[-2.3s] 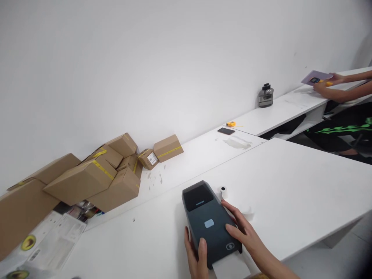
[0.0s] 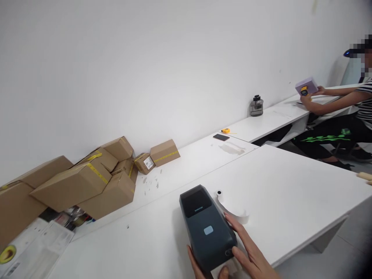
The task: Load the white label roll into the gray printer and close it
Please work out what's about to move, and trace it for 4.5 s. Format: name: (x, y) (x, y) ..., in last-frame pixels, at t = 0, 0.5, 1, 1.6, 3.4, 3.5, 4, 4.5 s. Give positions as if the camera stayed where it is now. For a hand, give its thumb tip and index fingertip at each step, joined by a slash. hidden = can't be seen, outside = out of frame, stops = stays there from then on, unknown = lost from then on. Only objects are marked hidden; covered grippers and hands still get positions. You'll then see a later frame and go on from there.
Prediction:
dark gray label printer: (206, 226) (207, 227) (207, 227) (201, 225) (202, 219) (202, 219) (203, 218) (204, 216)
large white label roll: hidden hidden hidden (198, 214) hidden (199, 215) (202, 213) (249, 190)
right hand: (233, 247)/(226, 217) (233, 248)/(227, 218) (233, 244)/(227, 218) (206, 184)/(197, 174) unknown

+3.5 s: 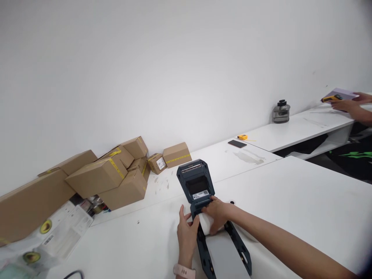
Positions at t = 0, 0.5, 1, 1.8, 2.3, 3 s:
large white label roll: (209, 222) (212, 220) (267, 204) hidden hidden (256, 205)
small white roll with black core: (232, 203) (232, 203) (232, 203) (233, 204) (222, 203) (207, 222)
left hand: (195, 213)/(182, 205) (194, 214)/(184, 201) (196, 215)/(190, 207) (197, 215)/(192, 208) (196, 217)/(193, 209) (199, 221)/(200, 216)
right hand: (212, 236)/(203, 216) (220, 235)/(204, 214) (277, 216)/(253, 197) (241, 205)/(231, 200) (222, 211)/(227, 206) (215, 223)/(213, 224)

